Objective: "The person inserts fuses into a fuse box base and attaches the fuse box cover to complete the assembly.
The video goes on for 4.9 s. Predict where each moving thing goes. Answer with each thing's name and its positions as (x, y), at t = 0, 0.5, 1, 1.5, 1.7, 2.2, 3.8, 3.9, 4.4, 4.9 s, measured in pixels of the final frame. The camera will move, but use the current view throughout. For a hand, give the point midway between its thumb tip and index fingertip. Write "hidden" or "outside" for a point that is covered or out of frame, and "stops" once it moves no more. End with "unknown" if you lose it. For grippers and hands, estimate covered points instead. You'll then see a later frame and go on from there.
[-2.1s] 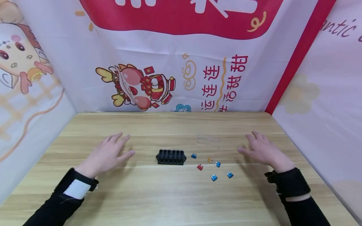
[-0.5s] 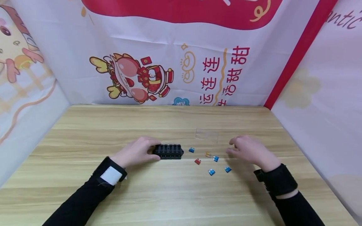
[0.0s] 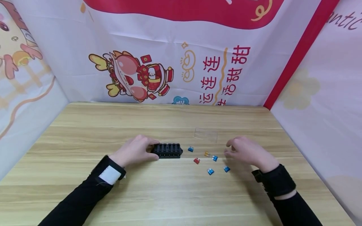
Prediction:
blue blade fuse: (227, 169) (227, 169) (227, 169) (225, 169) (225, 169) (224, 168) (220, 156) (220, 155) (218, 150) (218, 147)
right hand: (223, 150) (224, 159) (223, 168) (222, 169) (222, 169) (221, 168) (217, 158) (217, 157) (214, 150) (213, 148)

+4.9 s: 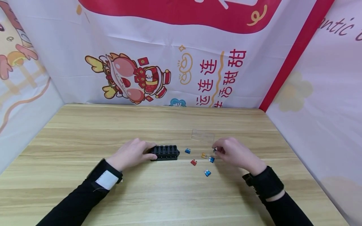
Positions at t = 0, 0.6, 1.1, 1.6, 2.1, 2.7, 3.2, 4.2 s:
blue blade fuse: (215, 149) (215, 149) (215, 150) (211, 148) (199, 146) (190, 141) (184, 138) (178, 143)
right hand: (211, 150) (211, 150) (211, 151) (207, 149) (195, 146) (187, 141) (180, 139) (173, 143)

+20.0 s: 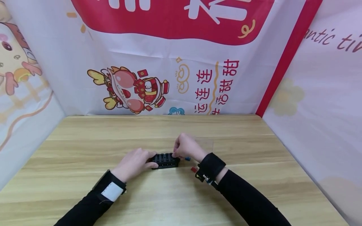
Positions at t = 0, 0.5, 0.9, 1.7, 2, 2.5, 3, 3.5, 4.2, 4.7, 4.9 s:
right hand: (171, 154) (181, 144) (190, 144) (211, 146) (209, 153) (205, 167) (205, 179) (206, 180) (205, 180) stops

